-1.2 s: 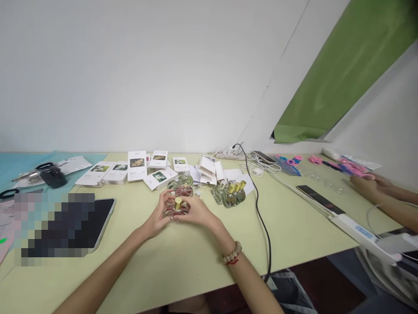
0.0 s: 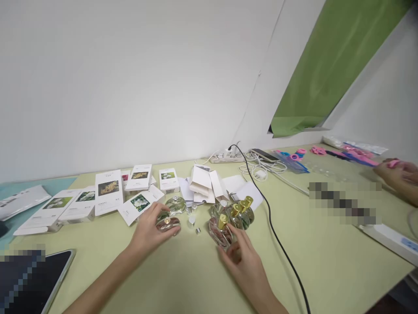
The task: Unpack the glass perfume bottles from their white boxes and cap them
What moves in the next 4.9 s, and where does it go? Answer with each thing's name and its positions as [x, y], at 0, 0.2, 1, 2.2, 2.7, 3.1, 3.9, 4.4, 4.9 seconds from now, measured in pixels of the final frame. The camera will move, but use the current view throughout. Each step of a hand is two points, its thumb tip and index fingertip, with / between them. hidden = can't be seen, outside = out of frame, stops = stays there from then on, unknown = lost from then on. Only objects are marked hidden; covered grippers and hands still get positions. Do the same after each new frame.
pink glass perfume bottle: [221, 233] [218, 228] [213, 227] [221, 248] stops
pink glass perfume bottle: [168, 223] [165, 239] [179, 235] [167, 228] stops
pale green uncapped perfume bottle: [161, 215] [159, 228] [173, 225] [159, 220] stops
green glass perfume bottle: [236, 222] [236, 222] [236, 222] [247, 238] [208, 293] [197, 288] [195, 287] [202, 290] [202, 287]
green glass perfume bottle: [248, 214] [248, 214] [248, 214] [248, 214] [248, 214] [248, 214] [248, 214] [250, 209] [259, 215]
left hand: [176, 228]/[170, 212] [172, 239]/[165, 213] [186, 236]/[173, 215] outside [220, 296]/[207, 278] [211, 287]/[204, 275] [212, 287]/[204, 268] [215, 289]/[206, 274] [210, 279]/[199, 256]
right hand: [225, 249]/[226, 227] [223, 248]/[227, 227] [222, 246]/[228, 221] [252, 241]/[246, 225] outside/[220, 267] [212, 286]/[204, 250] [197, 292]/[190, 267] [253, 223]/[251, 196] [269, 227]/[260, 201]

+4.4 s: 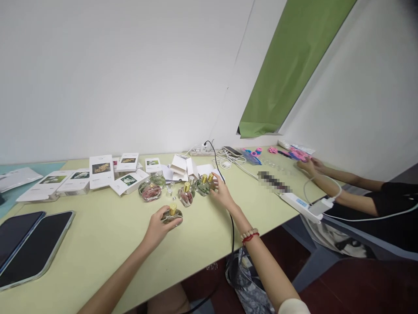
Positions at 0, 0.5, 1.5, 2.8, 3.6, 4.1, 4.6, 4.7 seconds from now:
green glass perfume bottle: [172, 216] [171, 213] [163, 208] stops
green glass perfume bottle: [212, 183] [218, 187] [188, 221] [178, 214] [170, 213] stops
green glass perfume bottle: [203, 187] [203, 187] [203, 187] [207, 197] [190, 221] stops
gold bottle cap: [204, 179] [204, 179] [204, 179] [209, 189] [193, 212] stops
left hand: [180, 218]/[176, 215] [178, 215]/[172, 206] [185, 226]/[185, 212] [179, 221]/[175, 212] [189, 225]/[184, 214] stops
right hand: [212, 190]/[213, 173] [222, 193]/[218, 177] [188, 223]/[183, 208] [206, 197]/[205, 190] [198, 210]/[192, 201] [196, 215]/[191, 206] stops

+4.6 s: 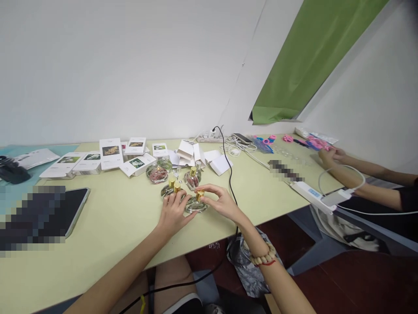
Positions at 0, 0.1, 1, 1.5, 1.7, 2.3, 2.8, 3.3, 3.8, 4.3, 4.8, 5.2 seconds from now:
green glass perfume bottle: [195, 205] [196, 205] [194, 203] [179, 215] [159, 210] [143, 193] [141, 193] [140, 193] [140, 194] [138, 194] [140, 200] [140, 201]
small spray nozzle: hidden hidden hidden hidden hidden hidden hidden hidden hidden [148, 166] [133, 190] [134, 192]
left hand: [195, 210]/[191, 198] [195, 210]/[191, 198] [200, 206]/[195, 190] [182, 214]/[176, 210] [162, 209]/[157, 207] [147, 194]/[145, 190] [146, 194]/[144, 189] [146, 195]/[142, 191] [147, 197]/[141, 191] [144, 196]/[143, 192] [139, 206]/[144, 197] [144, 204]/[147, 192]
right hand: [201, 199]/[196, 191] [202, 200]/[196, 191] [198, 200]/[196, 195] [200, 187]/[200, 185] [200, 187]/[200, 185] [179, 178]/[178, 179] [180, 176]/[180, 178] [180, 177]/[179, 181] [182, 178]/[179, 181] [149, 173]/[151, 169] [134, 194]/[135, 190] [133, 196]/[132, 194]

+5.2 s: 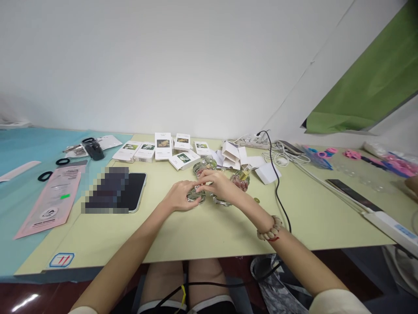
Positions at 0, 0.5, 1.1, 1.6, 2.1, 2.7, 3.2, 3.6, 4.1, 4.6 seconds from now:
silver metal sprayer cover: hidden hidden hidden hidden hidden hidden [220, 167] [205, 167] [202, 180] [202, 183]
left hand: [200, 198]/[201, 187] [202, 198]/[197, 192] [201, 199]/[197, 192] [201, 198]/[196, 192] [201, 198]/[196, 190] [203, 201]/[196, 194] [203, 200]/[196, 195] [200, 193]/[201, 182] [202, 189]/[200, 186] [206, 198]/[204, 180]
right hand: [198, 190]/[194, 187] [196, 189]/[190, 185] [199, 191]/[194, 175] [205, 189]/[201, 176] [255, 202]/[253, 193] [239, 172]/[233, 169] [222, 172]/[219, 171] [212, 166]/[206, 163] [207, 179]/[198, 175] [206, 185]/[198, 184]

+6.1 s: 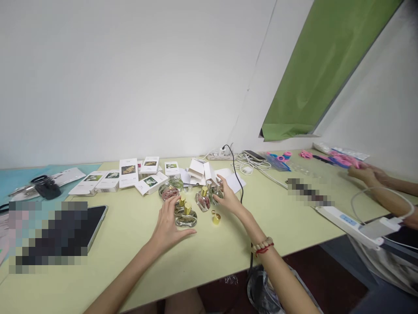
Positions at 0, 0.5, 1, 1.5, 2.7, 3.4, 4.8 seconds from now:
pink glass perfume bottle: [170, 194] [170, 194] [170, 194] [170, 194] [170, 195] [149, 205] [144, 196]
pale green uncapped perfume bottle: [164, 189] [164, 189] [164, 189] [164, 189] [164, 189] [164, 189] [155, 225]
green glass perfume bottle: [182, 211] [188, 218] [241, 197] [233, 187] [226, 195] stops
green glass perfume bottle: [186, 220] [191, 226] [247, 206] [238, 190] [231, 199] stops
gold bottle cap: [216, 218] [216, 218] [216, 218] [217, 218] [217, 219] [217, 219] [225, 223]
left hand: [193, 231]/[181, 198] [199, 232]/[191, 216] [259, 214]/[239, 196] [239, 200]/[242, 186] [175, 196]/[168, 185] [150, 205]/[145, 202] [158, 229]/[153, 214]
right hand: [215, 195]/[218, 176] [218, 223]/[214, 214] unknown

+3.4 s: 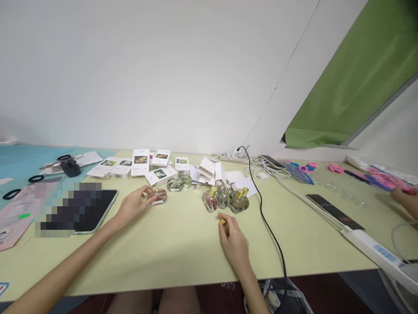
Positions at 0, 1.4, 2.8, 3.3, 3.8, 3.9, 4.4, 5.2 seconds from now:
pink glass perfume bottle: [157, 196] [153, 187] [153, 187] [153, 187] [152, 186] [148, 189] [146, 219] [175, 216]
pale green uncapped perfume bottle: [175, 184] [161, 216] [167, 205] [164, 201] [163, 198] stops
gold bottle cap: [223, 222] [231, 228] [225, 215] [225, 215] [228, 211] [228, 212] [224, 212] [222, 213]
left hand: [157, 196]/[154, 193] [163, 221]/[160, 205] [161, 211]/[161, 200] [161, 211]/[158, 201] [154, 191]/[149, 182] [150, 193]/[146, 187] [143, 226]/[144, 215] [172, 221]/[175, 212]
right hand: [224, 225]/[220, 218] [228, 227]/[231, 217] [233, 229]/[233, 214] [231, 228]/[232, 215] [222, 221]/[220, 211] [222, 218]/[220, 212] [218, 219]/[218, 215] [219, 214]/[216, 211]

